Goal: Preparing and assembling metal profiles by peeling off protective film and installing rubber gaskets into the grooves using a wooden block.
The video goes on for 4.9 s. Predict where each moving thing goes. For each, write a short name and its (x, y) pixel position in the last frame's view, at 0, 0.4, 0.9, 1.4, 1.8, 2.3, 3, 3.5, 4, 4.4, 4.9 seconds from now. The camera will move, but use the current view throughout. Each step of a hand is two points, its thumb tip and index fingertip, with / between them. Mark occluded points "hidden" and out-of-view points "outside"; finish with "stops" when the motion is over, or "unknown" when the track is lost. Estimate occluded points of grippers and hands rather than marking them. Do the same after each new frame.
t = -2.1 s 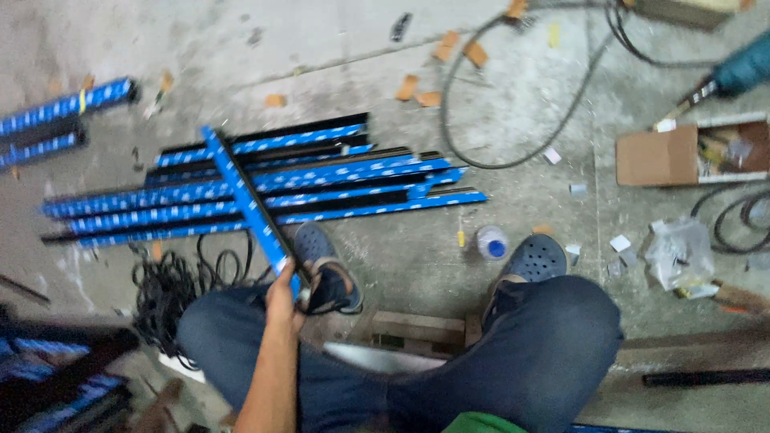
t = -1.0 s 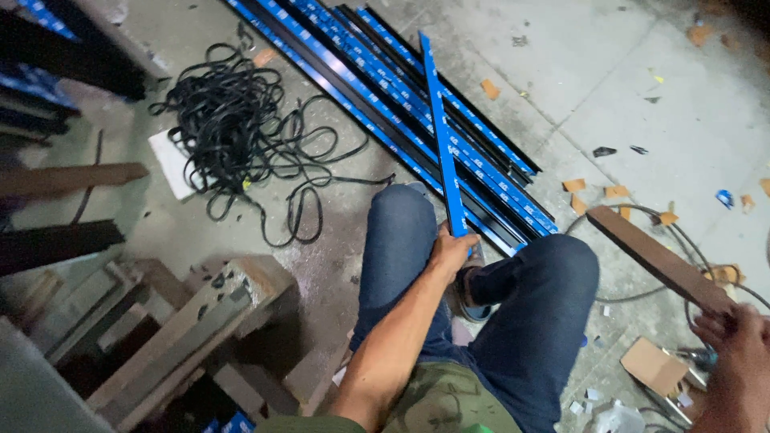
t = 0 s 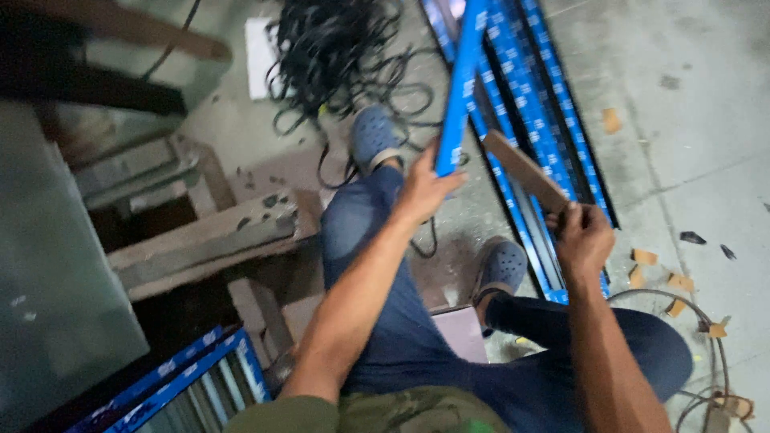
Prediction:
short blue-filmed metal profile: (462, 82) (418, 86) (414, 93) (437, 163) (445, 136) (429, 122) (450, 135) (453, 154) (466, 174) (555, 164) outside
flat wooden block: (529, 174) (496, 179) (503, 205) (517, 209) stops
small yellow-handled knife: (530, 340) (530, 340) (530, 340) (530, 340) (530, 340) (521, 339) (680, 320) (502, 252) (536, 238) (571, 225) (638, 192)
long black rubber gasket strip: (403, 120) (403, 120) (403, 120) (403, 120) (403, 120) (403, 120) (403, 120) (403, 120) (437, 254) (418, 238) (431, 109)
left hand: (459, 176)/(437, 143) (435, 163)/(411, 139) (428, 173)/(406, 158) (432, 210)/(425, 205) (423, 224)/(410, 217) (435, 235)/(413, 220) (450, 244)/(445, 231) (485, 255)/(469, 242) (506, 307)/(484, 284) (437, 275)/(428, 269) (480, 42)/(485, 11)
right hand: (572, 206)/(568, 207) (521, 185)/(520, 181) (557, 204)/(561, 203) (710, 376)/(706, 374) (501, 342)/(505, 348) (498, 339)/(507, 343) (661, 317)/(672, 315) (510, 232)/(501, 234) (454, 216)/(467, 206) (536, 235)/(554, 202) outside

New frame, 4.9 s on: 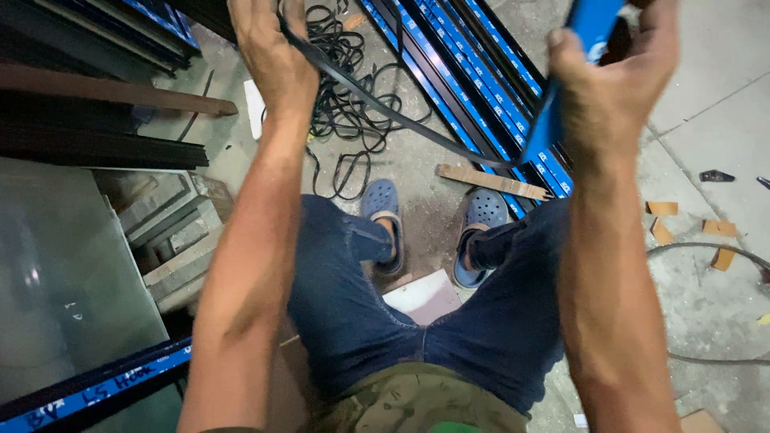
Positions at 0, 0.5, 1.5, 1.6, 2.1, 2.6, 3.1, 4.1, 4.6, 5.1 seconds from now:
short blue-filmed metal profile: (584, 42) (560, 31) (402, 111) (399, 117) (392, 139) (405, 132) (432, 114) (448, 101) stops
flat wooden block: (493, 182) (493, 182) (493, 182) (493, 182) (483, 170) (489, 179) (545, 153) (549, 150) (551, 141) (554, 131)
small yellow-handled knife: (526, 107) (579, 47) hidden hidden hidden hidden hidden hidden hidden hidden
long black rubber gasket strip: (373, 102) (542, 112) stops
left hand: (298, 8)/outside (430, 102)/(415, 95) (419, 125)/(388, 113) (443, 151)/(436, 115) (434, 194)/(449, 173) (441, 182)/(455, 163) (461, 152)/(473, 131) (473, 135)/(485, 114) (472, 133)/(484, 112) (474, 144)/(491, 119)
right hand: (558, 32)/outside (544, 80)/(578, 34) (464, 177)/(472, 152) (463, 177)/(471, 154) (519, 165)/(534, 149) (510, 172)/(508, 167) (566, 149)/(560, 128) (559, 134)/(581, 131) unknown

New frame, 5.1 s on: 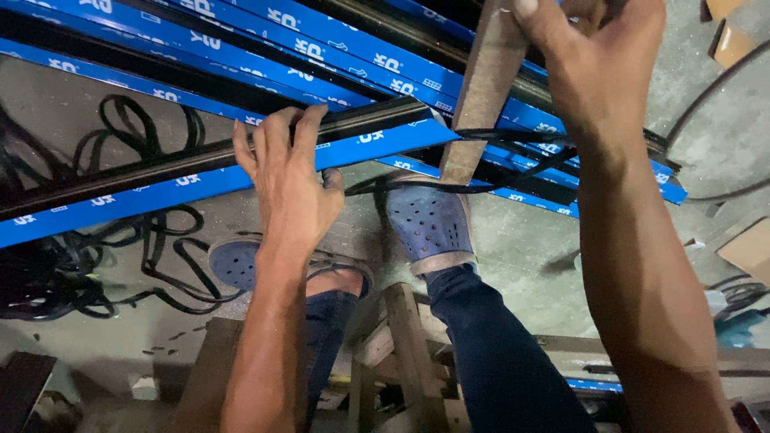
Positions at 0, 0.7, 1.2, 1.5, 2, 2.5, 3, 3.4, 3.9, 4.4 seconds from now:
short blue-filmed metal profile: (205, 176) (221, 182) (216, 153) (220, 146) (218, 150) (225, 147) stops
flat wooden block: (487, 78) (472, 71) (478, 61) (472, 71) (477, 60) stops
small yellow-handled knife: hidden hidden hidden hidden hidden hidden (527, 152) (506, 131) (517, 134) (483, 109)
long black rubber gasket strip: (457, 188) (457, 188) (457, 188) (457, 188) (512, 111) (543, 84) (533, 78) stops
left hand: (333, 180)/(322, 108) (377, 176)/(358, 124) (367, 154)/(333, 80) (401, 149)/(349, 69) (441, 112)/(372, 71) (448, 122)/(371, 76) (449, 111)/(370, 71) (447, 109)/(369, 68) (448, 109)/(370, 69) (456, 114)/(370, 73)
right hand: (523, 3)/outside (468, 127)/(497, 92) (506, 25)/outside (500, 18)/outside (495, 141)/(504, 84) (597, 66)/(612, 52) (501, 162)/(502, 138) (496, 145)/(496, 127) (515, 140)/(519, 124) (486, 115)/(484, 97)

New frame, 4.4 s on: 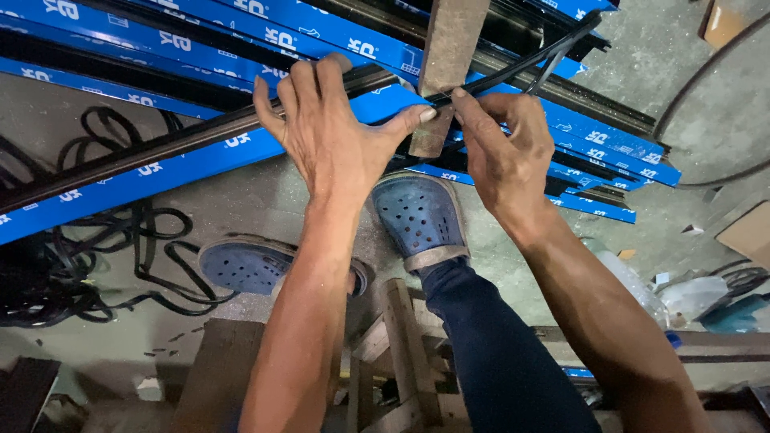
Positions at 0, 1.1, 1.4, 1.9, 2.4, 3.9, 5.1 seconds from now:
short blue-filmed metal profile: (199, 153) (192, 154) (193, 155) (179, 160) (142, 183) outside outside
small yellow-handled knife: (462, 106) (463, 112) (475, 120) (489, 127) (504, 240) hidden hidden
left hand: (435, 112)/(344, 74) (426, 106)/(343, 76) (425, 105)/(342, 73) (430, 112)/(342, 72) (67, 185)/(100, 216) outside (47, 413)/(7, 426)
right hand: (467, 111)/(461, 95) (477, 121)/(460, 104) (485, 123)/(466, 109) (499, 141)/(496, 120) (506, 247)/(513, 232) unknown

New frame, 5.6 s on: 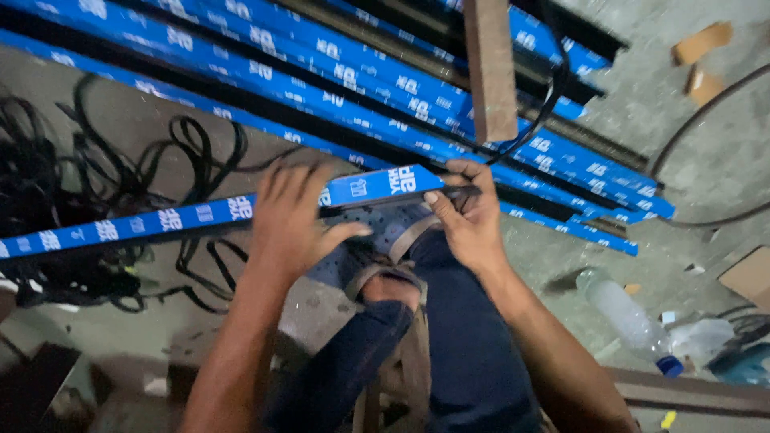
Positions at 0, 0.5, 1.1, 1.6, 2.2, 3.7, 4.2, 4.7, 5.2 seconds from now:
short blue-filmed metal profile: (199, 216) (222, 177) (238, 173) (233, 155) (245, 160) (240, 164) stops
flat wooden block: (491, 63) (486, 61) (453, 71) (469, 69) (459, 62) (451, 63) stops
small yellow-handled knife: hidden hidden (465, 167) (466, 155) (471, 161) (476, 113) (464, 108) (462, 112) (459, 114)
left hand: (365, 230)/(333, 167) (396, 155)/(353, 124) (426, 145)/(384, 109) (437, 115)/(395, 78) (452, 106)/(399, 88) (443, 125)/(400, 98) (442, 121)/(399, 100) (447, 115)/(398, 99) (439, 120)/(399, 98)
right hand: (431, 193)/(449, 166) (481, 117)/(506, 91) (438, 156)/(467, 143) (438, 148)/(463, 140) (438, 152)/(464, 134) (479, 130)/(482, 111) (469, 119)/(457, 98) (459, 127)/(454, 102) (460, 127)/(451, 109)

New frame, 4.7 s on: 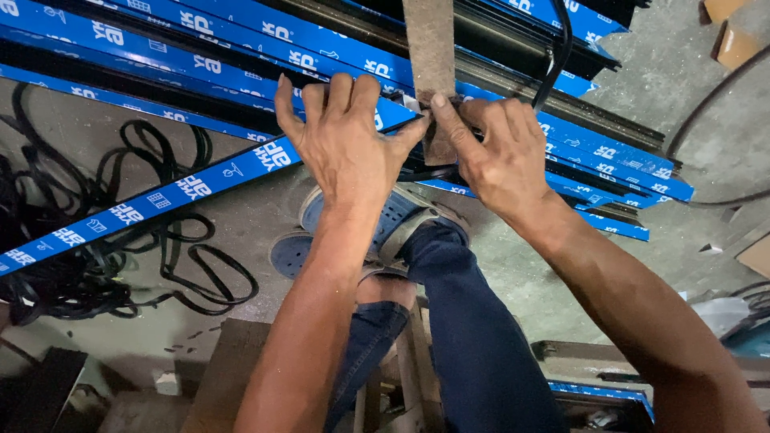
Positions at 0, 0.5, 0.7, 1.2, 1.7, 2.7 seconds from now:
short blue-filmed metal profile: (192, 190) (189, 189) (189, 189) (188, 191) (190, 189) (147, 205)
small yellow-handled knife: (448, 113) (445, 117) (445, 117) (450, 119) (464, 121) (464, 225)
left hand: (433, 112)/(373, 99) (425, 118)/(375, 97) (424, 118)/(374, 97) (436, 119)/(375, 92) (430, 120)/(375, 98) (421, 124)/(362, 56)
right hand: (449, 123)/(440, 98) (450, 124)/(437, 107) (452, 118)/(437, 106) (455, 124)/(442, 108) (482, 126)/(458, 112) (405, 146)/(399, 91)

